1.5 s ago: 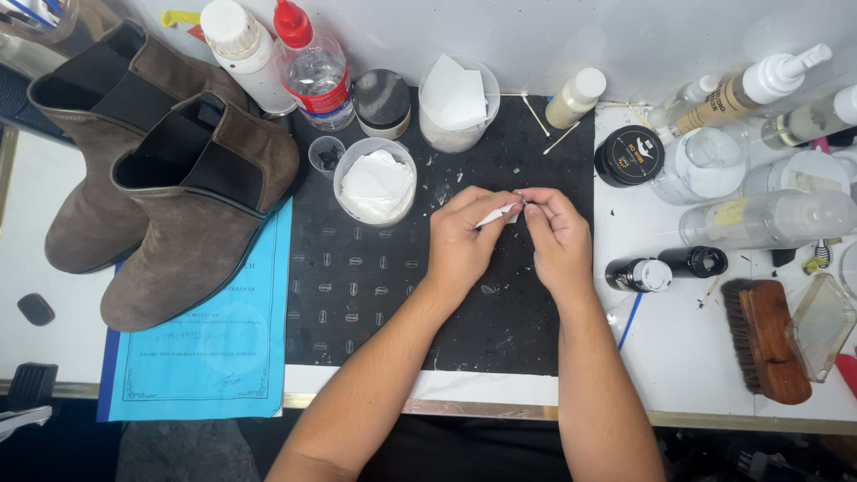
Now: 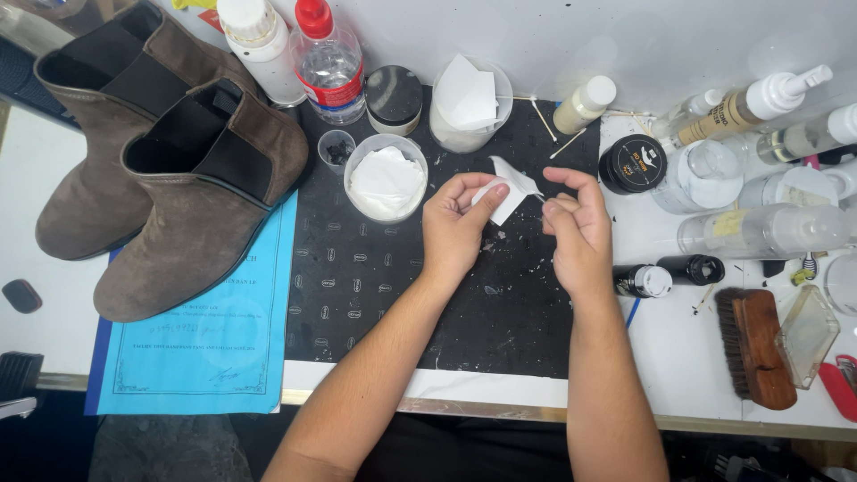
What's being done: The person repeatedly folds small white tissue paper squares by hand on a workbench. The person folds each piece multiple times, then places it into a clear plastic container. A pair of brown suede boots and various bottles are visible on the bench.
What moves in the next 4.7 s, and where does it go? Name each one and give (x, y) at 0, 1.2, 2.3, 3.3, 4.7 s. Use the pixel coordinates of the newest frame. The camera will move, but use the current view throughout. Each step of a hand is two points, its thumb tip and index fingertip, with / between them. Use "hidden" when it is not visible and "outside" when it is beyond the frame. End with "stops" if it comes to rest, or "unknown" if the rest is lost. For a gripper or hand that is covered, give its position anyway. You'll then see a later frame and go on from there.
thin metal tool: (542, 199) (422, 192) (504, 188) (540, 212) (528, 200)
small bunch of white tissue squares: (503, 191) hidden (469, 214) (511, 206) (516, 202)
left hand: (499, 193)/(496, 184) (512, 220)/(499, 202) (440, 174)/(491, 158) (514, 208)/(513, 188) (518, 207)/(518, 187)
right hand: (545, 203)/(541, 174) (426, 198)/(411, 185) (471, 181)/(478, 171) (541, 213)/(542, 189) (538, 193)/(531, 190)

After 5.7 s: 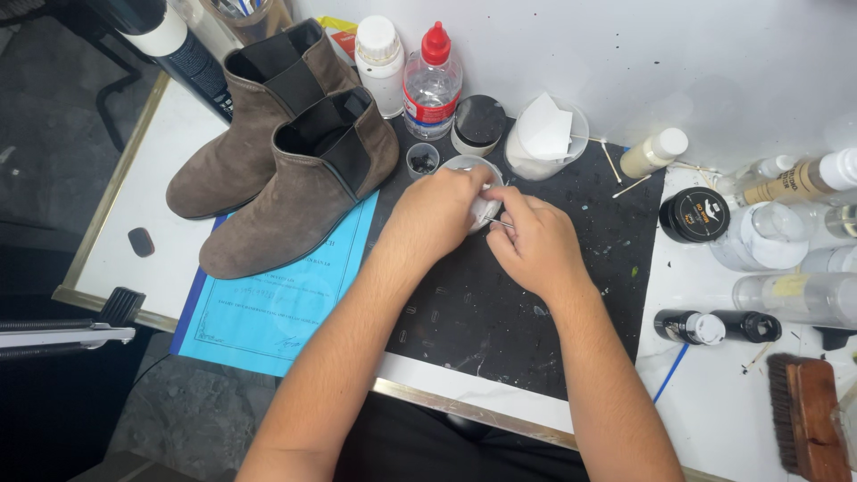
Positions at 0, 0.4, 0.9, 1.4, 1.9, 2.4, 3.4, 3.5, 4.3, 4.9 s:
thin metal tool: (499, 222) (505, 220) (505, 215) (589, 242) (588, 237) (594, 232) (598, 234) (599, 231) (646, 232) (611, 243)
small bunch of white tissue squares: (483, 206) (483, 201) (471, 162) (454, 170) (441, 177) stops
stack of white tissue squares: (544, 127) (544, 127) (544, 127) (544, 127) hidden hidden hidden hidden (626, 168) (566, 236)
left hand: (469, 209)/(484, 184) (467, 219)/(485, 190) (462, 179)/(456, 178) (456, 180)/(455, 175) (553, 109)/(557, 94) (565, 134)/(572, 126) (558, 151)/(554, 146) (560, 148)/(556, 142) (612, 182)/(612, 161) (581, 231)/(579, 227)
right hand: (495, 226)/(489, 198) (501, 225)/(504, 205) (515, 223)/(522, 215) (592, 254)/(596, 241) (585, 242)/(589, 244) (588, 237)/(594, 243) (592, 238)/(597, 242) (593, 238)/(597, 242) (640, 236)/(638, 238) (595, 232)/(589, 229)

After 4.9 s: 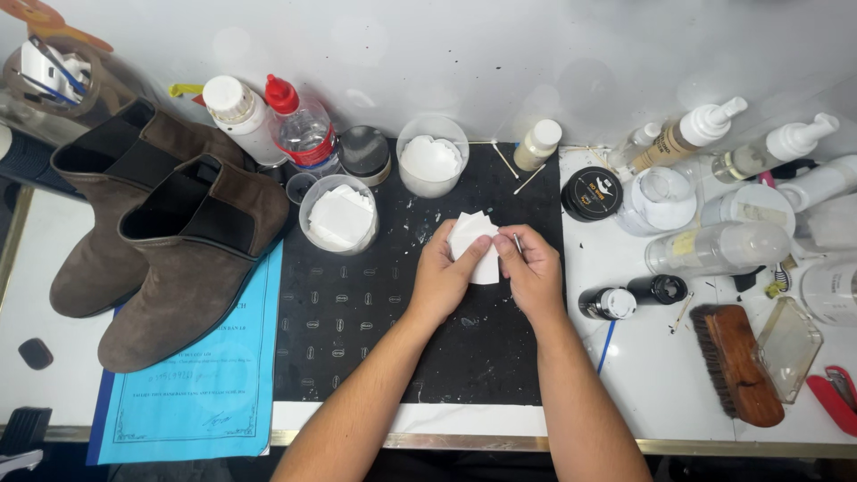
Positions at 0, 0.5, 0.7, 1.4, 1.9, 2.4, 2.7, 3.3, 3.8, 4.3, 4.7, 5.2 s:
thin metal tool: (517, 242) (528, 247) (533, 240) (505, 245) (507, 244) (497, 240) (499, 236) (361, 223) (506, 242) (519, 259) (527, 263) (516, 249)
stack of white tissue squares: (474, 245) (453, 232) (454, 252) (450, 246) (454, 252) (478, 266) (460, 253) (481, 221) (473, 249) (471, 232) (468, 237) (452, 241)
white tissue square: hidden (492, 236) (506, 231) (489, 246) (495, 247) (494, 236) (497, 237) (347, 209) stops
left hand: (483, 238)/(483, 233) (454, 228)/(458, 225) (453, 249)/(463, 255) (479, 244)/(472, 241) (482, 244)/(482, 235) (483, 259)/(489, 242) (480, 247)/(479, 235) (451, 232)/(457, 216) (472, 238)/(467, 227) (454, 223)/(452, 215) (495, 259)/(485, 230) (478, 240)/(470, 240)
right hand: (499, 235)/(495, 232) (506, 244)/(510, 247) (522, 236)/(521, 242) (512, 246)/(511, 242) (510, 248)/(500, 236) (501, 246)/(495, 238) (505, 236)/(500, 229) (375, 234)/(358, 202) (500, 253)/(510, 228) (501, 261)/(503, 257) (516, 270)/(518, 266) (524, 250)/(513, 232)

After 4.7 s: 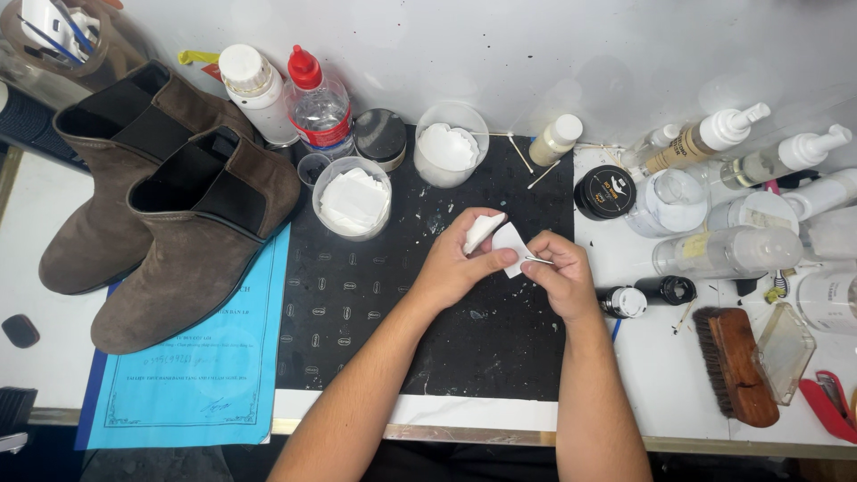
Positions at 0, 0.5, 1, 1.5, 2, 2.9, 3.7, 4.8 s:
thin metal tool: (538, 260) (529, 245) (524, 240) (519, 232) (516, 222) (510, 218) (524, 253) (518, 238)
stack of white tissue squares: (482, 230) (466, 235) (469, 238) (496, 258) (451, 222) (461, 220) (471, 255) (503, 262)
white tissue square: (512, 249) (505, 242) (508, 243) (512, 231) (496, 217) (352, 203) stops
left hand: (511, 254)/(501, 224) (494, 234)/(485, 234) (497, 239)/(490, 232) (510, 258)/(513, 242) (466, 219)/(467, 204) (469, 215)/(466, 206) (498, 257)/(487, 243) (501, 261)/(510, 240)
right hand: (527, 266)/(529, 262) (537, 246)/(526, 228) (529, 244)/(520, 237) (522, 236)/(515, 229) (517, 227)/(513, 218) (507, 225)/(510, 202) (508, 257)/(509, 249) (516, 239)/(509, 227)

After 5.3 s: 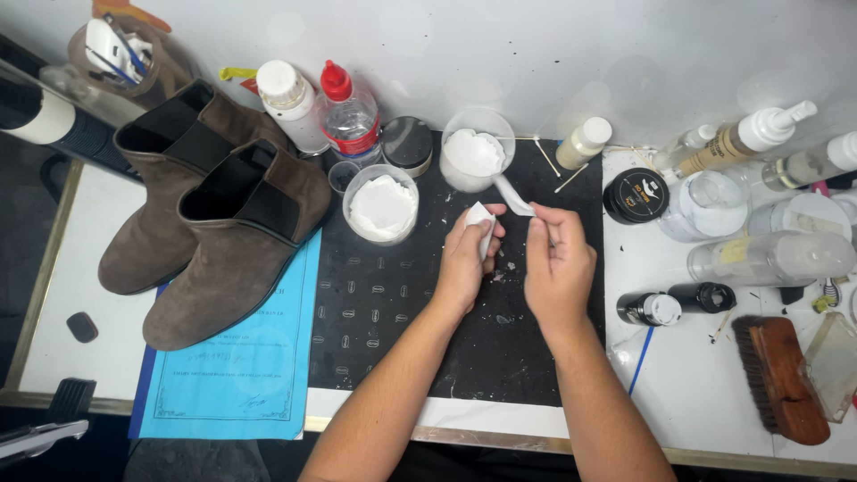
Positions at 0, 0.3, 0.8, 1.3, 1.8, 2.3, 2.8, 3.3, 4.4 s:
thin metal tool: (533, 212) (530, 216) (525, 224) (539, 230) (531, 227) (554, 198) (545, 212) (536, 225) (529, 203)
stack of white tissue squares: (479, 224) (507, 237) (476, 220) (490, 230) (504, 252) (490, 232) (526, 229) (480, 229) (462, 224)
white tissue square: (513, 197) (406, 194) (379, 196) (379, 196) (379, 196) (379, 196) hidden hidden hidden
white tissue square: hidden hidden hidden hidden (526, 224) (532, 201) (379, 202) stops
white tissue square: hidden hidden hidden hidden hidden hidden hidden (514, 233) (502, 213)
left hand: (486, 222)/(504, 209) (491, 231)/(513, 214) (491, 217)/(491, 209) (516, 230)/(511, 226) (518, 249)/(519, 227) (492, 219)/(502, 218) (491, 228)/(481, 217) (507, 222)/(503, 220) (478, 207)/(488, 223)
right hand: (534, 227)/(531, 215) (412, 225)/(407, 203) (527, 230)/(525, 208) (535, 234)/(530, 224) (532, 232)/(525, 226) (552, 201)/(551, 196) (412, 226)/(390, 199) (541, 230)/(530, 209) (529, 209)/(525, 197)

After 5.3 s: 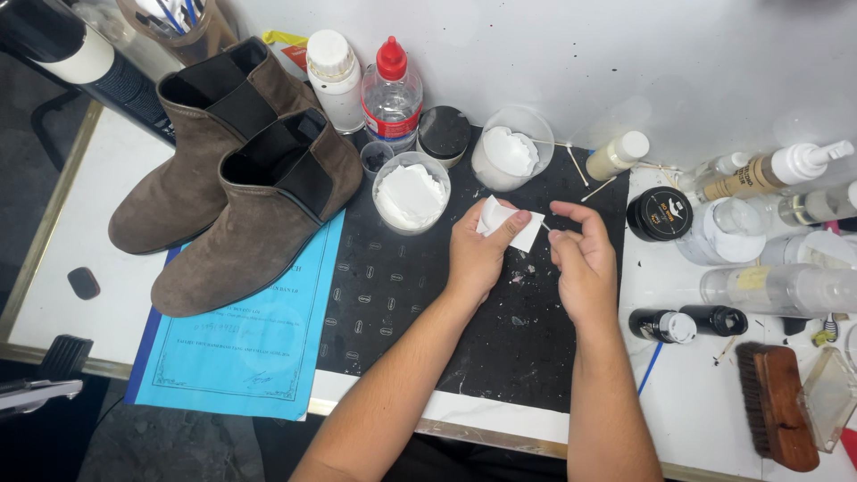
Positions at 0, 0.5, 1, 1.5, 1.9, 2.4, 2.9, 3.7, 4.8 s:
thin metal tool: (546, 228) (548, 226) (555, 219) (551, 226) (548, 231) (541, 232) (549, 229) (510, 232) (554, 240)
stack of white tissue squares: (508, 222) (507, 224) (506, 247) (518, 220) (513, 225) (511, 227) (532, 239) (492, 218) (528, 233)
white tissue square: hidden (531, 227) (547, 219) (411, 194) (411, 194) (411, 194) (411, 194) hidden hidden
white tissue square: hidden hidden hidden hidden hidden (529, 229) (545, 223) (419, 190) (419, 190)
left hand: (526, 215)/(519, 217) (532, 220)/(531, 219) (541, 235)/(544, 222) (514, 218)/(522, 196) (525, 216)/(523, 209) (529, 218)/(525, 211) (540, 234)/(542, 225) (509, 216)/(509, 194) (541, 235)/(525, 195)
right hand: (552, 231)/(549, 205) (549, 228)/(541, 220) (559, 218)/(549, 208) (431, 226)/(421, 192) (553, 233)/(546, 210) (546, 236)/(538, 226) (550, 232)/(544, 221) (503, 227)/(501, 194) (556, 242)/(549, 231)

